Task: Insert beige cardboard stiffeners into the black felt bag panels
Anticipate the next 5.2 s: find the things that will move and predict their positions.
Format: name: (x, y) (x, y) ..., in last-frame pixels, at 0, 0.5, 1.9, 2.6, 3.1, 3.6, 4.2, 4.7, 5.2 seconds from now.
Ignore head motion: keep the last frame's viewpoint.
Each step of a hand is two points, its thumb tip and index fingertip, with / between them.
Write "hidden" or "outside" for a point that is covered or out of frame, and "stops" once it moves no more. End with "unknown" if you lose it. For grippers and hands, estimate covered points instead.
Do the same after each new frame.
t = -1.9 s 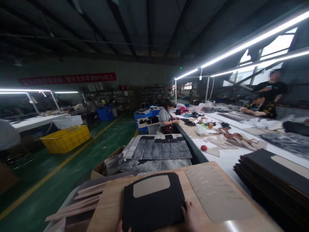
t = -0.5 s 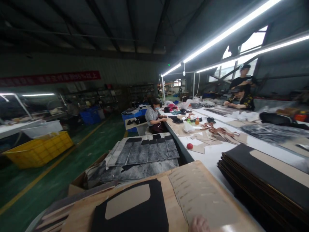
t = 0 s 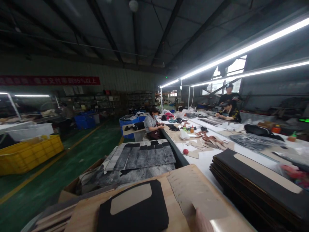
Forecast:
beige cardboard stiffener: (228, 219) (257, 231) outside outside outside outside outside outside outside

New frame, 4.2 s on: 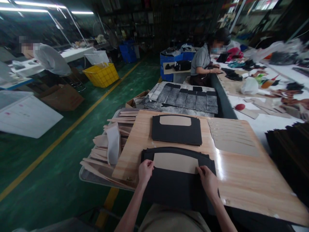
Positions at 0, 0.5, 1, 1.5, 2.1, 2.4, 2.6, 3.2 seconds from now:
left hand: (153, 161)/(153, 165) (154, 161)/(153, 165) (155, 160)/(153, 165) (154, 161)/(154, 165) (154, 161)/(153, 165) (160, 162)/(162, 159) (169, 165)/(173, 157) (146, 166)/(143, 163)
right hand: (198, 167)/(199, 171) (198, 167)/(199, 171) (199, 166)/(199, 171) (198, 166)/(199, 171) (198, 165)/(200, 171) (193, 165)/(190, 160) (182, 166)/(177, 156) (210, 176)/(213, 174)

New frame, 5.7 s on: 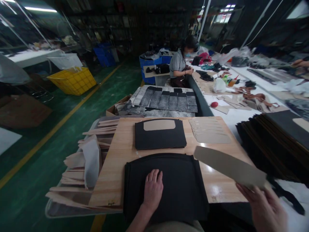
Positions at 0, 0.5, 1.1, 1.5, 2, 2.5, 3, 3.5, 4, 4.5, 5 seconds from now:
beige cardboard stiffener: (229, 166) (174, 173) (165, 173) (166, 171) (165, 171) (166, 170) (166, 170) (166, 170) (165, 170) (165, 170) (166, 168)
left hand: (158, 181)/(162, 172) (144, 175)/(147, 177) (143, 176)/(141, 181) (142, 173)/(141, 180) (142, 172)/(141, 179) (142, 172)/(141, 179) (142, 172)/(141, 179) (142, 172)/(141, 179) (154, 176)/(158, 165) (133, 181)/(132, 175) unknown
right hand: (253, 184)/(251, 181) (195, 181)/(196, 177) (186, 175)/(188, 178) (186, 172)/(187, 176) (185, 172)/(188, 176) (186, 171)/(188, 175) (185, 170)/(188, 176) (186, 170)/(189, 176) (170, 175)/(163, 163) (198, 178)/(200, 173) (201, 179)/(202, 174)

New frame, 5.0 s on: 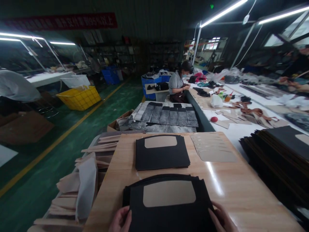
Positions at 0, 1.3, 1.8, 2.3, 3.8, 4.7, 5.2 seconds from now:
beige cardboard stiffener: (169, 193) (160, 141) stops
black felt bag panel: (170, 212) (161, 154) stops
beige cardboard stiffener: hidden (217, 157) (216, 157) hidden (166, 200) (165, 198) (164, 197)
right hand: (209, 207)/(210, 201) (205, 160)/(203, 159) (208, 162)/(205, 158) unknown

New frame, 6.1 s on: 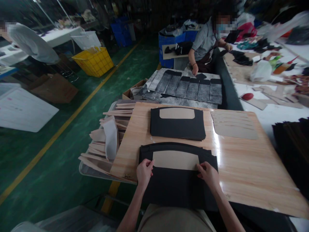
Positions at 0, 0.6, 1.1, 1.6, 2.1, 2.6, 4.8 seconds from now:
beige cardboard stiffener: (176, 160) (174, 159) (176, 160) (175, 160) (179, 132) (176, 112) (176, 112)
black felt bag panel: (178, 175) (178, 175) (178, 175) (176, 177) (182, 146) (177, 123) (177, 123)
left hand: (154, 159)/(152, 166) (156, 161)/(158, 158) (157, 164)/(160, 155) (144, 166)/(142, 163) (150, 138)/(147, 134) (143, 140)/(142, 138) (168, 167)/(172, 161)
right hand: (197, 164)/(199, 168) (188, 163)/(185, 158) (194, 165)/(193, 155) (211, 174)/(214, 175) (216, 142)/(217, 140) (213, 145)/(214, 143) outside/(304, 184)

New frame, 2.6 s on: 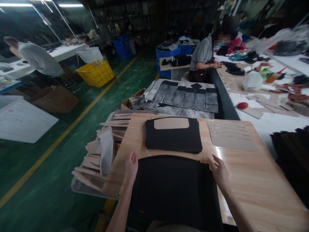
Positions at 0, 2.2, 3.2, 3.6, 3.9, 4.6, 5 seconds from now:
beige cardboard stiffener: hidden (289, 185) (175, 180) (174, 175) (174, 173) stops
left hand: (137, 153)/(136, 151) (163, 184)/(168, 176) (151, 179)/(150, 184) (151, 175)/(150, 181) (151, 173)/(150, 179) stops
right hand: (209, 158)/(211, 155) outside/(307, 204) (200, 190)/(201, 186) (198, 179)/(199, 182) (198, 178)/(199, 180) stops

